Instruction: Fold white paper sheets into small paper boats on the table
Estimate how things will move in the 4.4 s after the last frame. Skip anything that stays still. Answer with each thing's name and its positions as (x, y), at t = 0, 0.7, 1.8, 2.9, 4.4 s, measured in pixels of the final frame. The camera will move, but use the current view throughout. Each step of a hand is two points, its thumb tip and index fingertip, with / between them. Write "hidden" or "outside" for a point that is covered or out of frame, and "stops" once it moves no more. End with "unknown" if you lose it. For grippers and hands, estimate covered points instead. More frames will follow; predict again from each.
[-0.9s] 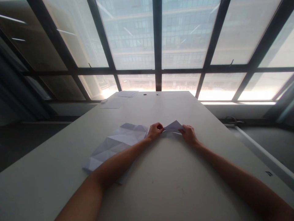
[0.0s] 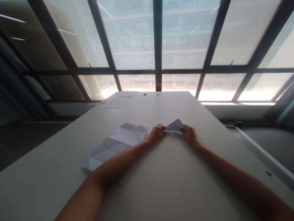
small folded white paper: (176, 126) (174, 128) (174, 128) (174, 128) (170, 125)
left hand: (166, 132)/(167, 130) (163, 128)/(164, 128) (166, 131)/(169, 130) (165, 131)/(167, 130) (161, 127)/(162, 127)

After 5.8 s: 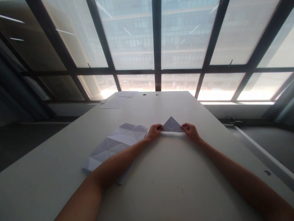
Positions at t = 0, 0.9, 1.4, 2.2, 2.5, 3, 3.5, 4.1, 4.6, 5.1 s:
small folded white paper: (172, 125) (171, 123) (171, 123) (173, 129) (173, 130) (174, 131) (170, 138) stops
left hand: (163, 129)/(165, 129) (162, 127)/(163, 128) (162, 126)/(163, 127) (163, 129)/(166, 128) (165, 131)/(169, 130) (164, 136)/(172, 134) (169, 142)/(174, 139) (170, 144)/(177, 135) (171, 143)/(177, 135) (169, 140)/(176, 134)
right hand: (181, 127)/(181, 129) (184, 124)/(186, 122) (182, 126)/(181, 127) (184, 127)/(183, 125) (185, 128)/(184, 126) (183, 130)/(183, 131) (176, 134)/(173, 133) (177, 133)/(176, 127) (176, 134)/(175, 128) (168, 143)/(172, 130)

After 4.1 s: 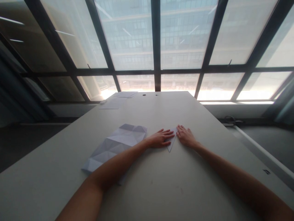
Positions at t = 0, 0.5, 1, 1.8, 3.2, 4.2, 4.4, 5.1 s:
small folded white paper: (172, 139) (172, 139) (171, 140) (170, 140) (170, 136) stops
left hand: (170, 144)/(176, 135) (170, 143)/(176, 135) (169, 141)/(175, 134) (169, 141)/(175, 135) (170, 139)/(173, 132) (170, 138)/(168, 129) (167, 135)/(164, 127) (172, 139)/(173, 132)
right hand: (177, 133)/(176, 127) (176, 134)/(175, 128) (168, 144)/(172, 130) (167, 142)/(170, 130) (172, 135)/(173, 128) (174, 134)/(175, 127) (176, 132)/(178, 126) (173, 135)/(173, 128)

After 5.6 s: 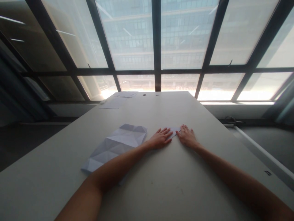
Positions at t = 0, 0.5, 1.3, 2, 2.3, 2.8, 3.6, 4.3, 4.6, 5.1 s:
right hand: (177, 132)/(181, 126) (174, 135)/(173, 129) (177, 133)/(179, 128) (177, 133)/(178, 128) (176, 135)/(175, 129) (175, 134)/(175, 132) (176, 133)/(176, 126) (176, 133)/(175, 134) (176, 133)/(171, 132) (173, 141)/(167, 131)

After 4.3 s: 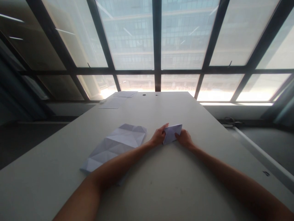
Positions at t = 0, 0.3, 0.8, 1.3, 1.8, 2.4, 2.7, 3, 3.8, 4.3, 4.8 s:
small folded white paper: (171, 133) (169, 136) (169, 137) (170, 138) (168, 139) (169, 140) stops
left hand: (165, 132)/(169, 124) (164, 132)/(168, 126) (169, 143)/(172, 130) (170, 139)/(171, 129) (168, 138)/(170, 131) (168, 137)/(170, 130) (169, 139)/(170, 130) (170, 142)/(173, 133) (170, 142)/(172, 130) (168, 137)/(169, 129) (169, 140)/(175, 134)
right hand: (176, 134)/(175, 134) (175, 133)/(171, 132) (172, 142)/(167, 131) (170, 140)/(168, 130) (169, 142)/(167, 131) (166, 147)/(166, 131) (167, 141)/(167, 131) (174, 135)/(173, 129) (171, 139)/(169, 130) (172, 137)/(170, 130) (176, 137)/(170, 130)

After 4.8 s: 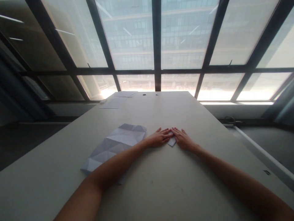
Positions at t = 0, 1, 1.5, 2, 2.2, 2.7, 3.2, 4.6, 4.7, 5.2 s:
left hand: (170, 140)/(175, 134) (171, 144)/(173, 131) (171, 141)/(174, 132) (168, 134)/(169, 133) (167, 132)/(166, 134) (164, 131)/(167, 127) (170, 140)/(173, 131) stops
right hand: (176, 137)/(171, 130) (176, 137)/(171, 131) (175, 136)/(170, 131) (175, 136)/(172, 135) (176, 132)/(175, 135) (178, 132)/(175, 128) (172, 138)/(170, 130) (174, 135)/(175, 128) (175, 134)/(177, 127) (172, 138)/(170, 129)

